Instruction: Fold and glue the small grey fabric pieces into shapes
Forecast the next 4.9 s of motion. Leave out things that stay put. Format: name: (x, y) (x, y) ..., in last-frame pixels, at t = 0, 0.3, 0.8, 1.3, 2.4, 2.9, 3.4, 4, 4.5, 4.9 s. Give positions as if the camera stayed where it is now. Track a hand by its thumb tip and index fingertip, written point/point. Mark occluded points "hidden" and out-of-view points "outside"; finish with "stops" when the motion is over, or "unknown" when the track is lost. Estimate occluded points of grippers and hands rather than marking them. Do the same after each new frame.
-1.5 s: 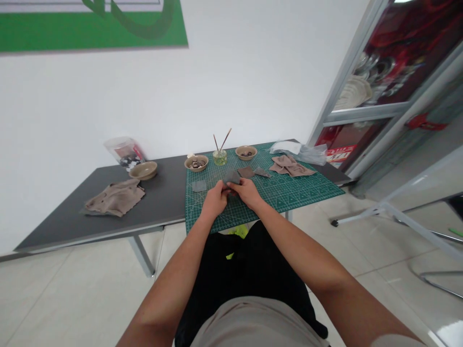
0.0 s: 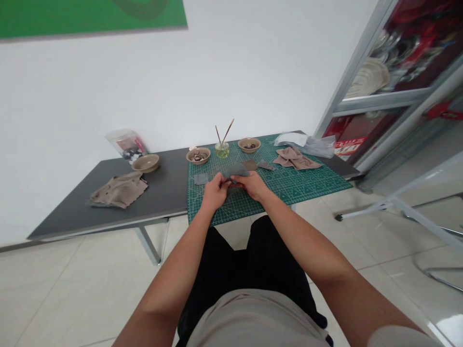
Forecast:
small grey fabric piece: (237, 171) (236, 171) (236, 171) (227, 185) (226, 196) (227, 192) (226, 192) (227, 192) (229, 193) (228, 189)
small dark brown piece: hidden hidden hidden (201, 177) (229, 190) hidden hidden hidden hidden hidden
left hand: (228, 182)/(225, 187) (228, 184)/(227, 188) (230, 185)/(227, 188) (207, 171)/(205, 177) (226, 195)/(229, 188) (226, 194)/(228, 187) stops
right hand: (232, 178)/(231, 176) (230, 178)/(231, 176) (230, 179)/(231, 177) (238, 183)/(227, 177) (229, 192)/(227, 191) (227, 193)/(229, 194) (229, 193)/(231, 193) (228, 196)/(229, 195) (230, 187)/(230, 186) (228, 198)/(228, 199)

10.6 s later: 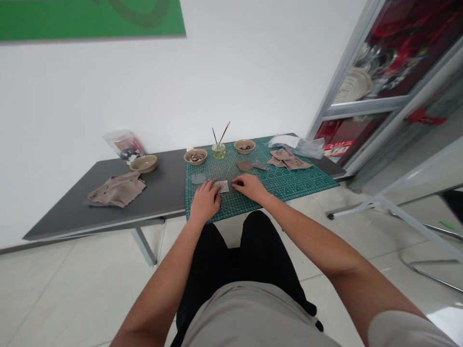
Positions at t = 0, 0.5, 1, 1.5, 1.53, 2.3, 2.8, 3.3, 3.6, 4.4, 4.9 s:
right hand: (233, 185)/(231, 184) (228, 186)/(227, 186) (228, 186)/(227, 186) (228, 195)/(227, 195) (228, 194)/(227, 195) (225, 190)/(225, 191) (225, 193)/(224, 194) (225, 188)/(224, 189) stops

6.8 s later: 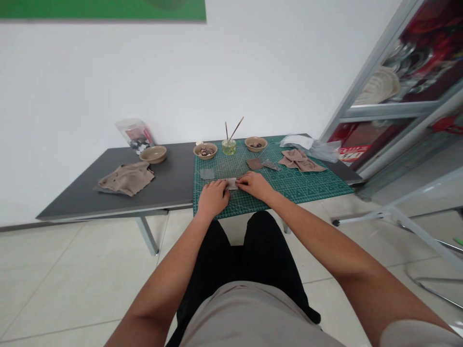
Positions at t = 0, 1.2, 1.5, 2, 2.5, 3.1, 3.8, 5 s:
small dark brown piece: hidden (243, 172) (243, 178) (231, 175) (228, 176) (214, 178) (217, 180) (220, 182)
left hand: (227, 191)/(229, 185) (227, 190)/(228, 186) (227, 191)/(229, 186) (226, 185)/(229, 179) (225, 183)/(227, 176) (218, 178)/(218, 175) (223, 182)/(224, 180) (223, 184)/(224, 184)
right hand: (236, 186)/(234, 187) (244, 169)/(241, 168) (242, 172)/(243, 172) (226, 180)/(229, 174) (227, 181)/(228, 175) (231, 183)/(230, 178) (225, 177)/(226, 177) (224, 180)/(227, 183)

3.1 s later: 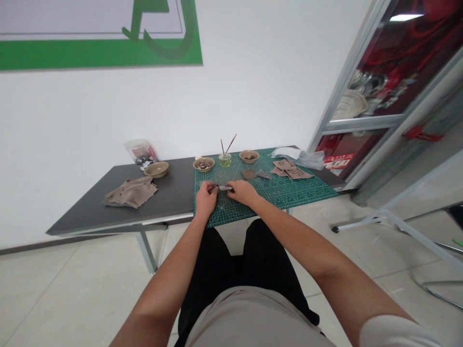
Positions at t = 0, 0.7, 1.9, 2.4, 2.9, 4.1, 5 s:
small grey fabric piece: (224, 188) (226, 187) (230, 190) (230, 191) (230, 190) (229, 190) (233, 184)
left hand: (216, 188)/(216, 185) (221, 191)/(222, 190) (221, 193)/(222, 193) (221, 194)/(222, 193) (221, 194)/(222, 193) (221, 194)/(223, 195) (220, 191)/(217, 188)

